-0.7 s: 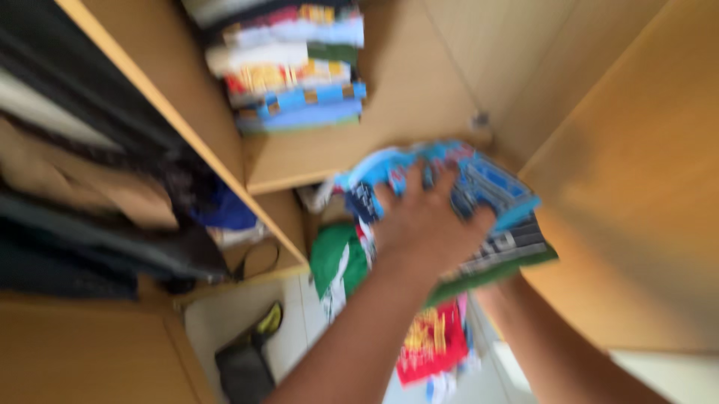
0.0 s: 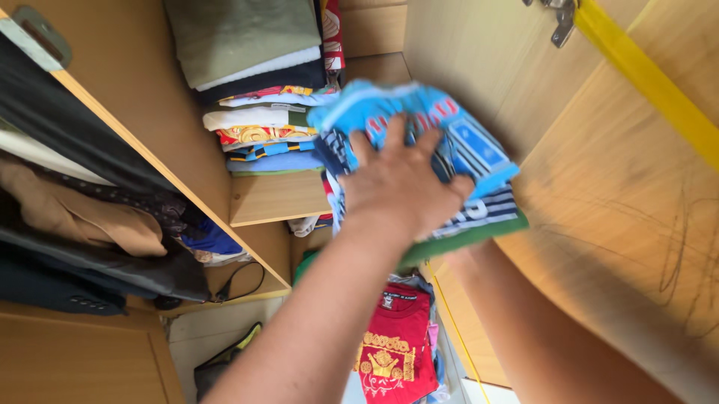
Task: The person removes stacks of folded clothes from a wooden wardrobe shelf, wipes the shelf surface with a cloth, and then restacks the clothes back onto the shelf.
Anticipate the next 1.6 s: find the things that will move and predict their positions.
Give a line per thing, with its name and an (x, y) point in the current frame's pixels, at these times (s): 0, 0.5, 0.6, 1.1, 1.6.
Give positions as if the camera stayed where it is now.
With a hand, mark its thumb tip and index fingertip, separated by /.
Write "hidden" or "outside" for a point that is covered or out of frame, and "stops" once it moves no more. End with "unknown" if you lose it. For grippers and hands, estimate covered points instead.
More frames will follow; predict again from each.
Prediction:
stack of folded clothes with blue Orlando Magic shirt on top: (418, 174) (398, 169) (390, 160) (390, 138) (388, 102)
left hand: (469, 183)/(435, 125) (423, 200)/(421, 159) (430, 223)/(420, 168) (398, 182)/(418, 149) (386, 142)/(413, 115)
right hand: (462, 154)/(413, 130) (446, 171)/(407, 148) (444, 176)/(411, 154) (448, 135)/(426, 141) (418, 163)/(421, 123)

